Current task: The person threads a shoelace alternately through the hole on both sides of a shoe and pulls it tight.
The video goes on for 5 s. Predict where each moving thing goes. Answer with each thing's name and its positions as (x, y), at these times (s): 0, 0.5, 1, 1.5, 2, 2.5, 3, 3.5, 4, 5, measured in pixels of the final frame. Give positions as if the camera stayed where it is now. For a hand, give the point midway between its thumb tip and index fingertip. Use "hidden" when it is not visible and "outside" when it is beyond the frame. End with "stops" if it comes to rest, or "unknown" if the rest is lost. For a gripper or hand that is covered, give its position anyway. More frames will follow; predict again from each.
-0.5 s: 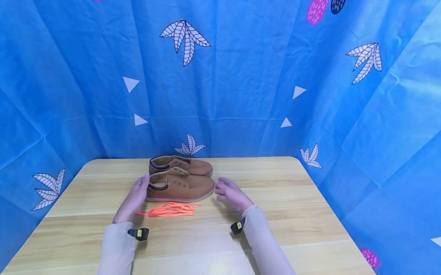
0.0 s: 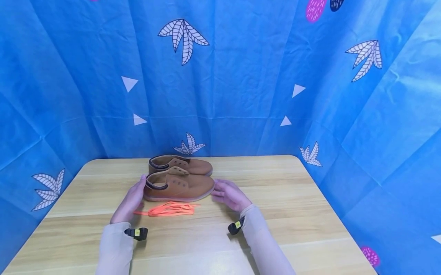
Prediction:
brown leather shoe: (179, 187) (181, 187) (190, 181) (205, 187) (215, 212) (217, 229) stops
left hand: (140, 175) (144, 177) (159, 182) (173, 186) (182, 212) (185, 230) (184, 230) (183, 230) (155, 207) (163, 185)
right hand: (209, 184) (212, 183) (218, 180) (230, 190) (241, 211) (247, 228) (247, 229) (247, 230) (253, 227) (254, 222)

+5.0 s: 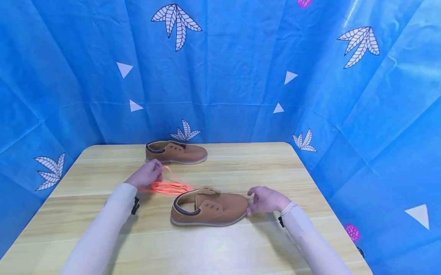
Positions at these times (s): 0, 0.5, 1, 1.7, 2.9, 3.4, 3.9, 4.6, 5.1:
orange shoelace: (168, 184) (167, 176) (164, 177) (150, 168) (195, 145) (207, 183) (212, 215) (219, 233) (217, 235)
left hand: (159, 170) (168, 149) (169, 150) (158, 147) (142, 158) (139, 183) (147, 209) (160, 222) (173, 224)
right hand: (245, 204) (209, 171) (172, 153) (176, 125) (267, 126) (294, 182) (298, 220) (259, 205) (181, 225)

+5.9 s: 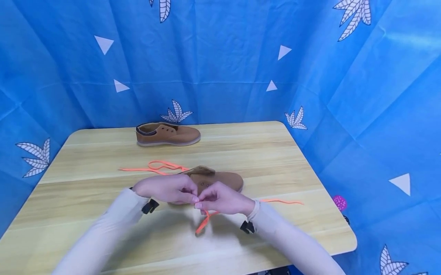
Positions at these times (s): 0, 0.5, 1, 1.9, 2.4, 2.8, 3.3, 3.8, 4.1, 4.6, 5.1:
orange shoelace: (204, 223) (208, 225) (211, 225) (219, 225) (217, 225) (215, 223) (218, 223) (222, 212) (219, 210) (218, 209) (216, 208)
left hand: (191, 205) (196, 197) (201, 195) (205, 186) (207, 189) (209, 187) (210, 186) (211, 185) (210, 181) (208, 179) (205, 186)
right hand: (194, 210) (204, 214) (203, 204) (217, 200) (213, 200) (210, 197) (210, 199) (213, 178) (209, 178) (207, 179) (207, 170)

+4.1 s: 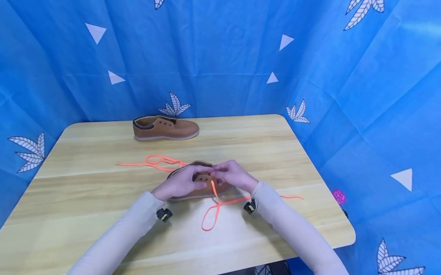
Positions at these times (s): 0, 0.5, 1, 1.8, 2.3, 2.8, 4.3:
orange shoelace: (218, 206) (217, 206) (214, 204) (207, 198) stops
left hand: (208, 178) (206, 176) (203, 182) (198, 167) (204, 166) (205, 166) (205, 160)
right hand: (208, 174) (206, 175) (205, 166) (207, 159) (210, 175) (210, 173) (205, 157)

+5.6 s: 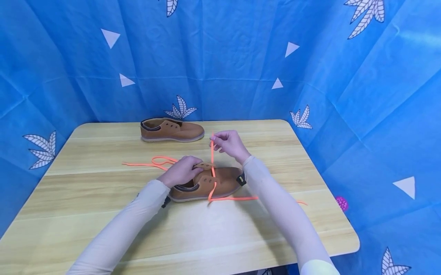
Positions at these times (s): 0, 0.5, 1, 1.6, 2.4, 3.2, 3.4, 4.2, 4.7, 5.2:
orange shoelace: (212, 194) (217, 189) (216, 184) (214, 174) (213, 165) stops
left hand: (200, 172) (200, 172) (200, 171) (199, 172) (200, 168) (202, 167) (203, 165) (203, 167) (203, 167) (205, 153)
right hand: (207, 138) (207, 124) (206, 112) (206, 97) (209, 86) (216, 105) (218, 109) (213, 128) (221, 121) (219, 123)

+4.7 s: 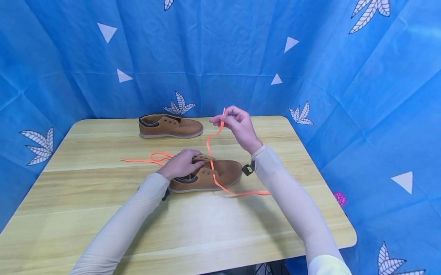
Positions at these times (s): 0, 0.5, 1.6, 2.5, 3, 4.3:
orange shoelace: (212, 164) (212, 163) (215, 172) (216, 171) (221, 184) (219, 175)
left hand: (201, 164) (203, 149) (216, 166) (213, 185) (213, 190) (202, 177)
right hand: (219, 117) (217, 120) (210, 161) (217, 161) (206, 186) (215, 178)

